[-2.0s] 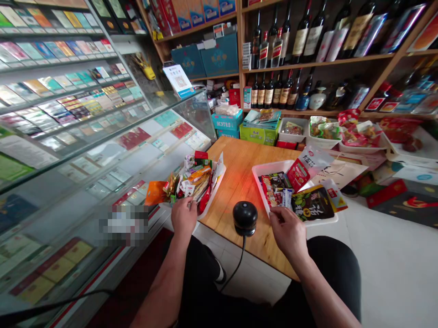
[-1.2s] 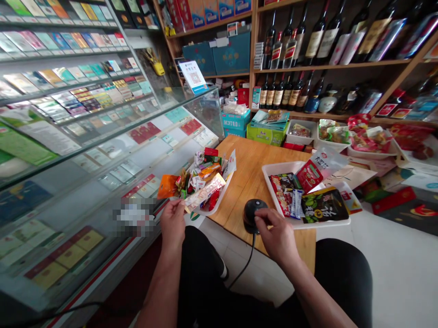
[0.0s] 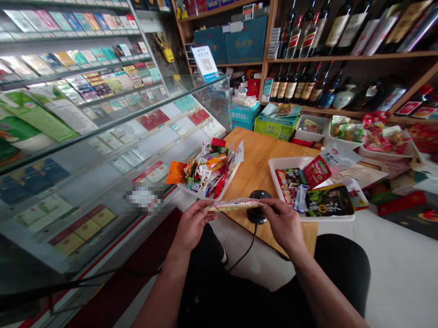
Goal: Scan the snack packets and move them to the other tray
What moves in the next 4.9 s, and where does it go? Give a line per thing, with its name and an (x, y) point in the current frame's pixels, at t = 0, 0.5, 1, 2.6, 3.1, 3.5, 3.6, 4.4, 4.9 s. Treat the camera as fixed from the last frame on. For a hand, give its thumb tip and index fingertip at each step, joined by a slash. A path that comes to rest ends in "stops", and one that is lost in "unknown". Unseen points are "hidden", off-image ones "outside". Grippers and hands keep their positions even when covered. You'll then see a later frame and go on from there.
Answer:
long pale yellow snack stick packet: (234, 205) (246, 190) (267, 178) (267, 182) (266, 182) (265, 183) (273, 182) (283, 183) (303, 182)
left hand: (209, 209)/(211, 203) (226, 191)/(225, 190) (251, 179)/(250, 180) unknown
right hand: (264, 205)/(260, 201) (277, 186)/(273, 190) (295, 174)/(291, 176) (302, 181)/(299, 178) (302, 181)/(298, 178) (304, 182)/(299, 179) (306, 182)/(299, 179) (317, 189)/(313, 187) (326, 207)/(326, 203)

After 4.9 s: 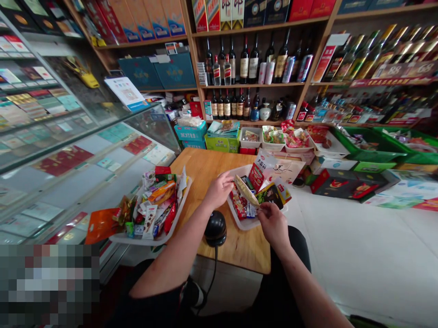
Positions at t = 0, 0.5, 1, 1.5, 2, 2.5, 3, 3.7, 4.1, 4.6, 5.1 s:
slim white snack packet: hidden hidden hidden hidden (179, 227) (202, 211) (216, 199) (220, 200) (221, 201) (222, 198) (239, 199)
left hand: (233, 184)/(233, 173) (212, 207)/(214, 202) (145, 227)/(144, 222) (149, 226)/(145, 221) (164, 236)/(170, 226) (176, 230)/(175, 229) (196, 209)/(197, 209) (205, 205)/(205, 205) (206, 205)/(206, 205) (208, 198)/(209, 198) (228, 189)/(229, 194)
right hand: (260, 211)/(260, 207) (251, 218)/(250, 215) (229, 227)/(227, 225) (219, 234)/(217, 234) (194, 227)/(193, 223) (204, 207)/(207, 209) (223, 195)/(224, 198) (230, 198)/(231, 199) (232, 199)/(232, 202) (236, 198)/(236, 202) (250, 207)/(252, 211)

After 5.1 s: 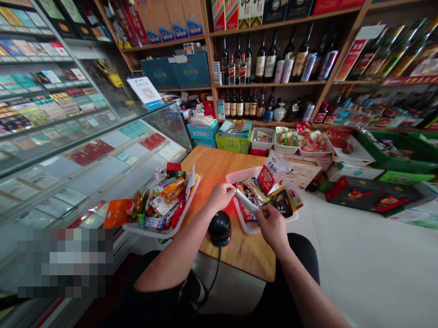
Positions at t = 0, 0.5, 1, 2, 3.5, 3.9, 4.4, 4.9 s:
slim white snack packet: (246, 201) (254, 192) (254, 192) (254, 192) hidden hidden hidden hidden
white snack packet with dark pictures: hidden hidden (169, 212) (169, 212) (208, 205) (207, 205) (208, 205) (224, 202)
left hand: (236, 190)/(237, 196) (248, 189)/(249, 181) (172, 216)/(171, 210) (152, 213)/(159, 209) (192, 206)/(197, 204) (192, 206)/(196, 204) (192, 205)/(194, 203) (206, 201)/(209, 202)
right hand: (258, 210)/(259, 215) (267, 209)/(267, 207) (253, 222)/(252, 221) (177, 207)/(181, 206) (222, 202)/(221, 203) (222, 204)/(220, 204) (224, 204)/(221, 204) (239, 204)/(238, 204)

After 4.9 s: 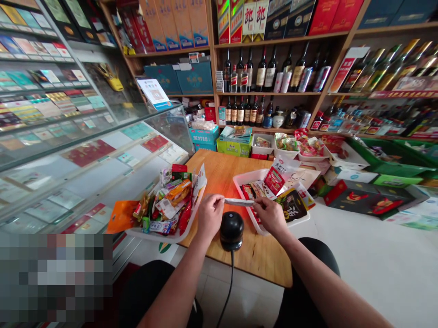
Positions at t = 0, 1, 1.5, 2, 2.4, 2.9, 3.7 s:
white snack packet with dark pictures: (240, 201) (263, 191) stops
orange snack pouch: (123, 216) (123, 212) (123, 216) (87, 220) (175, 223) (207, 234) (201, 218)
left hand: (223, 200)/(225, 201) (148, 218)/(141, 214) (121, 225)/(113, 226) (57, 230)/(66, 234) (145, 227)/(146, 232) (184, 243)/(185, 221) (204, 227)/(203, 216)
right hand: (255, 203)/(253, 204) (257, 223)/(255, 220) (249, 227)/(248, 223) (234, 236)/(231, 233) (217, 233)/(209, 242) (218, 226)/(223, 213) (217, 231)/(219, 226)

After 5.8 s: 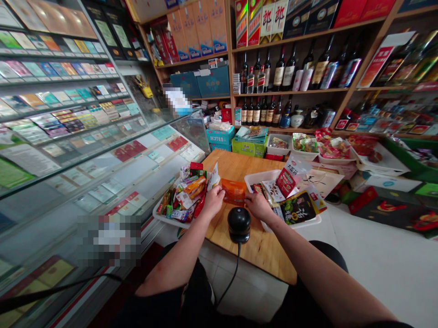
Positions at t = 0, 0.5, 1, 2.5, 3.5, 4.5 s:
orange snack pouch: (233, 191) (235, 191) (240, 188) (286, 180) (268, 189) (268, 189)
gold foil snack packet: hidden hidden hidden hidden (152, 196) (201, 209)
left hand: (226, 190)/(226, 193) (228, 190)/(227, 193) (233, 185)/(235, 183) (277, 192)/(279, 186) (147, 202)/(149, 204) (203, 227)/(205, 216)
right hand: (247, 200)/(244, 204) (247, 197)/(246, 203) (252, 193)/(250, 198) (294, 183)/(297, 182) (220, 205)/(219, 203) (207, 242)/(199, 233)

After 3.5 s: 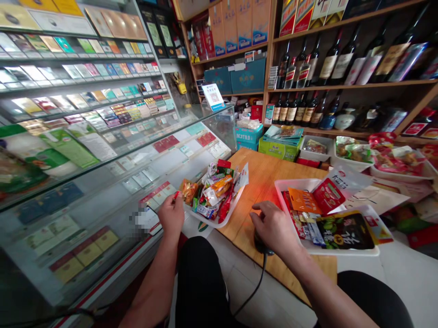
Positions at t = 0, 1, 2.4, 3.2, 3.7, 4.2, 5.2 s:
gold foil snack packet: (188, 191) (237, 206) (270, 191) (266, 195) (267, 196) (283, 193) (312, 226)
left hand: (181, 195)/(182, 197) (239, 235)/(239, 222) (258, 202)/(261, 201) (255, 204)/(259, 202) (257, 204)/(260, 202) (278, 202)/(279, 199) (304, 304)/(305, 324)
right hand: (254, 213)/(252, 209) (241, 252)/(234, 240) (283, 205)/(285, 212) (279, 209)/(277, 212) (281, 208)/(277, 211) (303, 203)/(297, 203) (329, 287)/(319, 284)

